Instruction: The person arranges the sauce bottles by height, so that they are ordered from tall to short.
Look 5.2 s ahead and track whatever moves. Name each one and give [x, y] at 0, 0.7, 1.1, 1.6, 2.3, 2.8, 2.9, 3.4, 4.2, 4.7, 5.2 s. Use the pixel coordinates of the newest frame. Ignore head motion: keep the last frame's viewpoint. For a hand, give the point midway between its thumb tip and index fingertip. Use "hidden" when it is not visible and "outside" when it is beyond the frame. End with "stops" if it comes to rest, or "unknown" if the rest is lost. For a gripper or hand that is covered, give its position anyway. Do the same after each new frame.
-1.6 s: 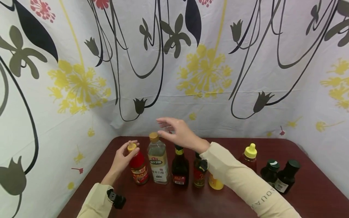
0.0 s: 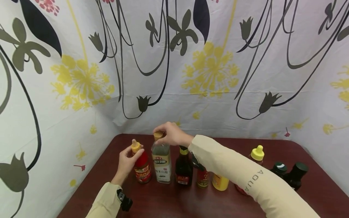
clear vinegar bottle with gold cap: [161, 159] [165, 140] [166, 135] [163, 137] [163, 136] [163, 136] [166, 135] stops
bright red squeeze bottle with orange cap: [141, 163] [141, 163] [141, 163] [141, 163] [141, 163] [141, 163] [141, 163] [141, 163] [141, 163] [143, 164] [145, 158]
left hand: [145, 147] [145, 148] [145, 148] [145, 148] [145, 148] [146, 148] [146, 148] [146, 148] [146, 148] [147, 146] [149, 139]
right hand: [156, 139] [161, 119] [163, 118] [163, 121] [162, 118] [162, 115] [164, 111] [180, 98] [250, 125] [261, 146] [259, 151]

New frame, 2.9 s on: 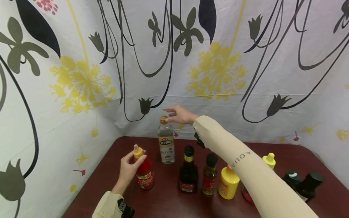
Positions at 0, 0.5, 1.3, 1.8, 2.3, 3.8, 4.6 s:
bright red squeeze bottle with orange cap: [144, 170] [144, 170] [144, 170] [145, 170] [148, 164] [188, 146] [187, 144]
left hand: [148, 153] [148, 153] [148, 153] [149, 151] [151, 144] [195, 133] [193, 130]
right hand: [167, 115] [185, 101] [261, 132] [272, 153] [270, 159] stops

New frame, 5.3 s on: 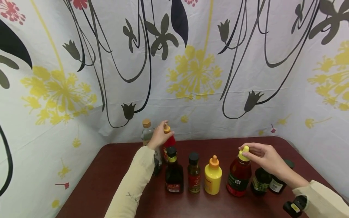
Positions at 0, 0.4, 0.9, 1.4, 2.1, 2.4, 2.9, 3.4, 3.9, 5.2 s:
dark red squeeze bottle with yellow cap and green label: [239, 173] [239, 173] [239, 173] [239, 173] [240, 173] [240, 173] [239, 154] [217, 137] [201, 137] [186, 143]
left hand: [174, 126] [173, 123] [174, 125] [180, 145] [180, 153] stops
right hand: [245, 150] [245, 150] [246, 151] [246, 151] [243, 155] [243, 155] [240, 134] [218, 119] [201, 120] [187, 127]

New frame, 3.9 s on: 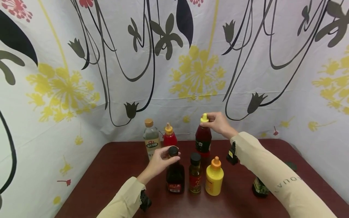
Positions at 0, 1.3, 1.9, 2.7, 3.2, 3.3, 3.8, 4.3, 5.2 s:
dark red squeeze bottle with yellow cap and green label: [203, 138] [188, 144] stops
dark sauce bottle with yellow neck band and red label: [175, 173] [175, 173] [175, 173] [175, 173] [175, 173] [175, 173] [176, 173] [176, 173] [183, 159]
left hand: [182, 154] [182, 154] [182, 154] [182, 154] [182, 154] [181, 154] [182, 153] [183, 153] [192, 138]
right hand: [204, 121] [189, 127] [192, 124] [221, 105] [265, 121] [272, 126] [284, 150] [289, 165] [289, 166]

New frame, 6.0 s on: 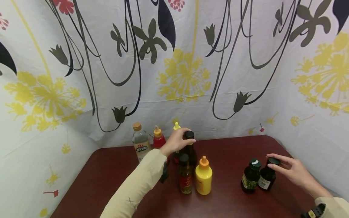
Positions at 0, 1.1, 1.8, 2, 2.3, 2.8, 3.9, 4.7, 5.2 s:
dark sauce bottle with yellow neck band and red label: [189, 151] [197, 148] [194, 146] stops
slim oil bottle with black cap and red label: [185, 175] [185, 175] [185, 175] [185, 175] [185, 175] [185, 175] [185, 175] [186, 174] [189, 161]
left hand: [197, 136] [204, 132] [200, 130] [200, 130] [201, 130] [197, 123] [193, 159] [193, 158] [196, 144]

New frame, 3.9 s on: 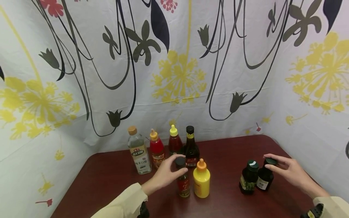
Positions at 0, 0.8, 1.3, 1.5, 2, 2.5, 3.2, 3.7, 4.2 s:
slim oil bottle with black cap and red label: [183, 179] [184, 177] [186, 164] [190, 160] [199, 152] [205, 148] [206, 148] [207, 147] [208, 146]
left hand: [190, 162] [190, 161] [193, 147] [196, 143] [206, 138] [214, 134] [213, 135] [215, 134] [215, 133]

